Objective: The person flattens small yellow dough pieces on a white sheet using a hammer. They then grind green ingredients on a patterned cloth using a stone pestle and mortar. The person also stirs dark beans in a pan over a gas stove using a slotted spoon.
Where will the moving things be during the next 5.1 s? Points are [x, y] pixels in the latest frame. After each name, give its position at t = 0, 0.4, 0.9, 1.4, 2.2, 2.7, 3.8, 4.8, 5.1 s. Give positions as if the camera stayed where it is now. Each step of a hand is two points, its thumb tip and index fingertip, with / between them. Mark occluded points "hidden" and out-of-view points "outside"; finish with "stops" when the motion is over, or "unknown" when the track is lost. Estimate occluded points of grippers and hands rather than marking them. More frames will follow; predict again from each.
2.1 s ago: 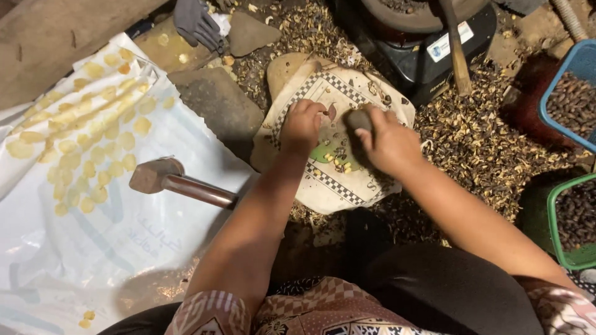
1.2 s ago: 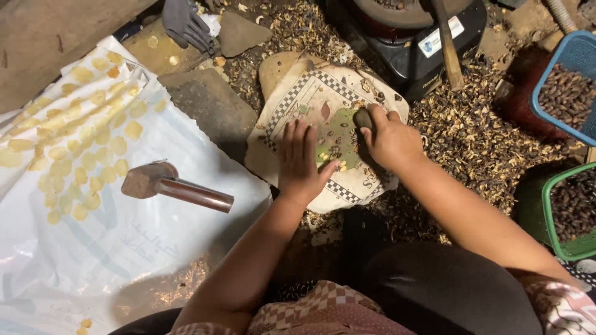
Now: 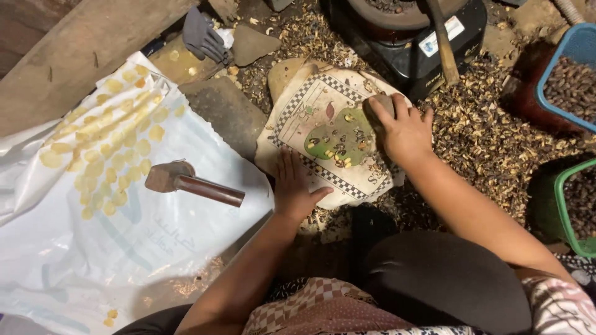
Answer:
handful of small yellow pieces: [338, 157] [338, 157] [338, 157] [338, 157] [338, 157] [340, 154] [361, 154] [344, 164] [332, 158]
left hand: [333, 189]/[295, 152] [320, 211]/[300, 157] [306, 173]/[300, 156] [301, 166]/[298, 152] [304, 172]/[298, 152] [302, 169]/[298, 152] [320, 150]/[319, 148] [337, 148]/[353, 141] [329, 151]/[339, 139]
right hand: [377, 129]/[372, 101] [347, 127]/[350, 129] [354, 137]/[357, 135] [348, 174]/[347, 168] [347, 158]/[349, 162] [341, 152]/[339, 152] [357, 166]/[355, 168] [367, 131]/[360, 127] [366, 124]/[356, 120]

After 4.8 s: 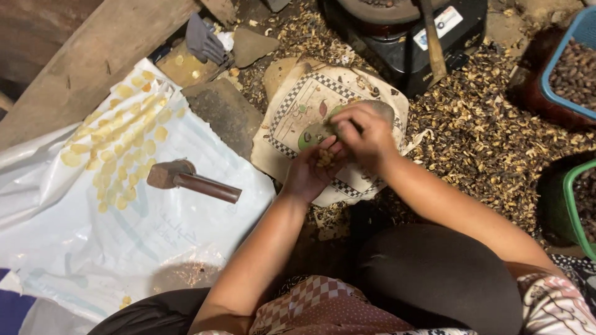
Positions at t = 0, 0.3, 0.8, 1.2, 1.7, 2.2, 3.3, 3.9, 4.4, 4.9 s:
metal hammer: [188, 181] [188, 181] [188, 181] [174, 178] [56, 169] [157, 153] [157, 170] [145, 163] [64, 173] [139, 175]
handful of small yellow pieces: [324, 158] [301, 155] [16, 224] [104, 211] [108, 187] [83, 204] [82, 219] [83, 219] [80, 223] [77, 227]
left hand: [317, 143]/[333, 135] [306, 145]/[319, 133] [53, 186]/[61, 171] [139, 199]/[137, 192] [163, 166]/[159, 164] [144, 184]/[138, 182] [143, 194]/[137, 195] [143, 195]/[133, 190] [150, 184]/[144, 185] [140, 198]/[136, 201]
right hand: [338, 124]/[331, 119] [340, 117]/[330, 113] [227, 154]/[222, 152] [181, 185]/[192, 171] [83, 167]/[91, 166] [166, 160]/[176, 141] [168, 175]/[179, 160] [157, 170]/[170, 153] [92, 180]/[98, 166] [154, 180]/[163, 165]

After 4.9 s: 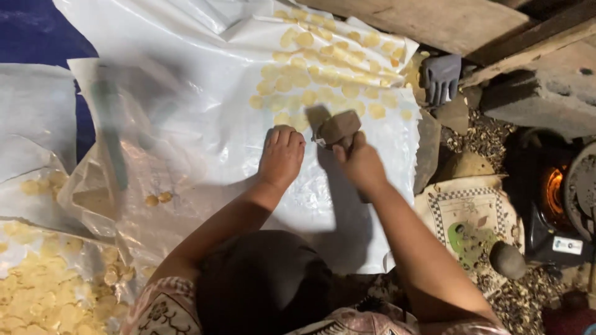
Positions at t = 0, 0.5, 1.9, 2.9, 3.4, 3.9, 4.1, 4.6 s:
metal hammer: [344, 139] [343, 136] [327, 136] [315, 137] [317, 143] [316, 140] [323, 133] [309, 141]
handful of small yellow pieces: [300, 143] [298, 144] [285, 145] hidden hidden [266, 142] hidden hidden
left hand: [305, 143]/[301, 142] [302, 144]/[299, 140] [287, 147]/[288, 140] [277, 139]/[273, 142] [274, 141]/[274, 139] [270, 143]/[268, 141] [282, 140]/[277, 140] [270, 142]/[269, 144]
right hand: [337, 149]/[354, 148] [336, 145]/[354, 143] [320, 145]/[339, 140] [307, 147]/[326, 144] [310, 154]/[330, 151] [309, 149]/[327, 147] [313, 143]/[327, 148] [305, 152]/[323, 150]

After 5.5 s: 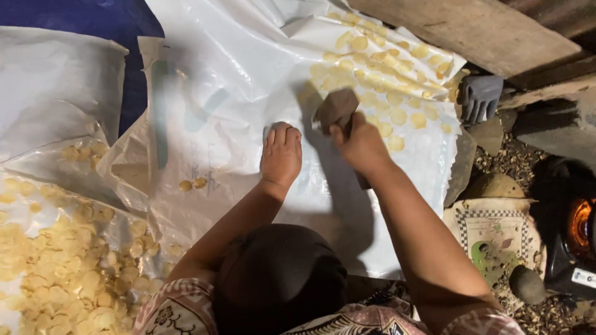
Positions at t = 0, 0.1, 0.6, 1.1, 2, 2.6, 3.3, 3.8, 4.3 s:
metal hammer: [342, 120] [353, 113] [416, 208] [483, 234] [594, 170] [543, 158] outside [506, 148] [505, 141]
left hand: [299, 137]/[299, 137] [300, 138]/[299, 137] [301, 140]/[300, 138] [286, 127]/[290, 124] [420, 146]/[419, 145] [378, 114]/[382, 114] [410, 139]/[414, 132] [391, 130]/[389, 105] [373, 148]/[363, 115]
right hand: [335, 132]/[353, 128] [338, 123]/[362, 118] [371, 203]/[385, 205] [407, 212]/[421, 218] [464, 168]/[470, 179] [443, 155]/[461, 164] [473, 158]/[480, 162] [423, 155]/[437, 161] [429, 147]/[439, 153]

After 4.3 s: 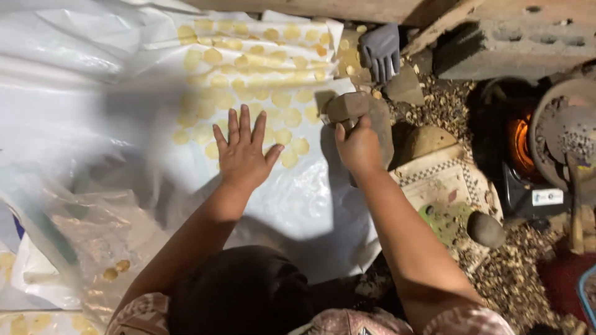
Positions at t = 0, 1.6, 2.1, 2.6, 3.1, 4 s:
metal hammer: [349, 117] outside stops
slotted spoon with wooden handle: [572, 158] outside outside outside outside outside
right hand: [341, 125]/[358, 126] [582, 236]/[590, 227] [568, 240]/[564, 230] [590, 250]/outside [566, 229]/[565, 228] [558, 229]/[559, 227]

